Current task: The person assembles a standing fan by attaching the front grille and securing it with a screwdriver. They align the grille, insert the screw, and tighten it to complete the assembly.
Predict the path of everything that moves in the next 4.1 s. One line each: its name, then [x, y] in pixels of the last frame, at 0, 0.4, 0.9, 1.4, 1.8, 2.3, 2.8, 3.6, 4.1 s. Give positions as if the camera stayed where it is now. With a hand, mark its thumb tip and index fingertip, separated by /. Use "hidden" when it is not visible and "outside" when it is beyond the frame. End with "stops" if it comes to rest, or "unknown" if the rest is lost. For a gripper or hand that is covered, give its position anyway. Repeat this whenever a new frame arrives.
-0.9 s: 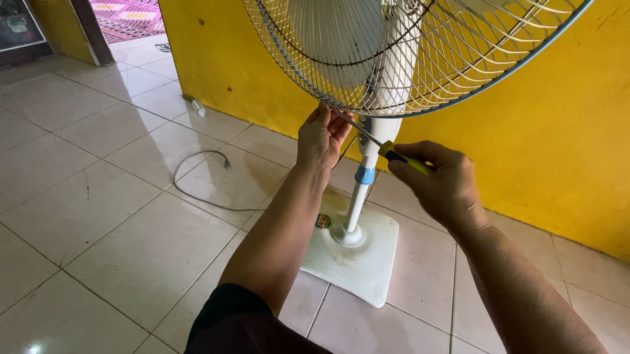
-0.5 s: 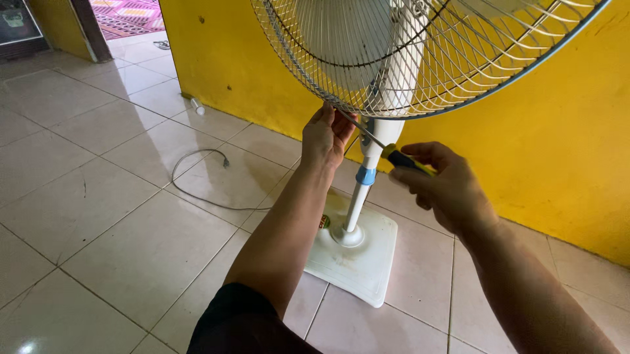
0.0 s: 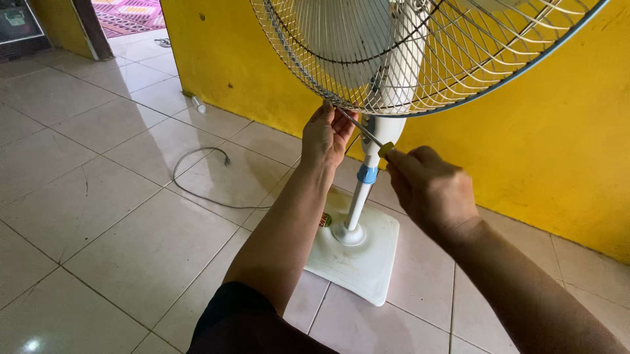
yellow and black screwdriver: [387, 150] [392, 149] [396, 153] [386, 190] [346, 258] [336, 283] [347, 282] [354, 249] [331, 232]
left hand: [328, 104]/[335, 103] [327, 103]/[337, 103] [330, 104]/[340, 103] [319, 167]/[318, 159] [299, 262]/[298, 249] [303, 283]/[310, 250] [312, 290]/[312, 257] [314, 299]/[312, 268] [314, 297]/[310, 270]
right hand: [393, 170]/[389, 153] [402, 153]/[399, 153] [419, 151]/[408, 156] [394, 204]/[395, 191] [351, 276]/[355, 259] [337, 294]/[345, 285] [354, 284]/[359, 279] [349, 261]/[360, 255] [340, 245]/[338, 235]

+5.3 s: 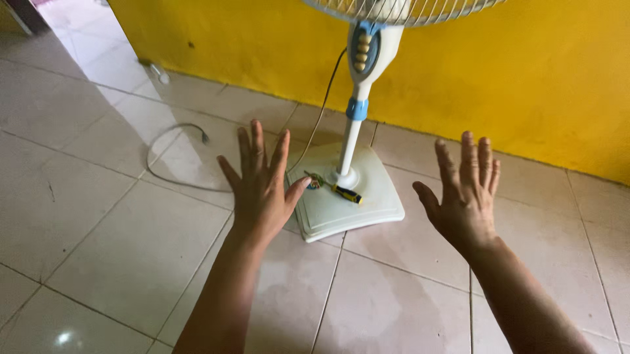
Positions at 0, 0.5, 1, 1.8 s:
left hand: [311, 180]/[284, 129] [346, 195]/[310, 130] [361, 167]/[306, 59] unknown
right hand: [417, 188]/[443, 141] [421, 179]/[479, 124] [522, 147]/[596, 41] unknown

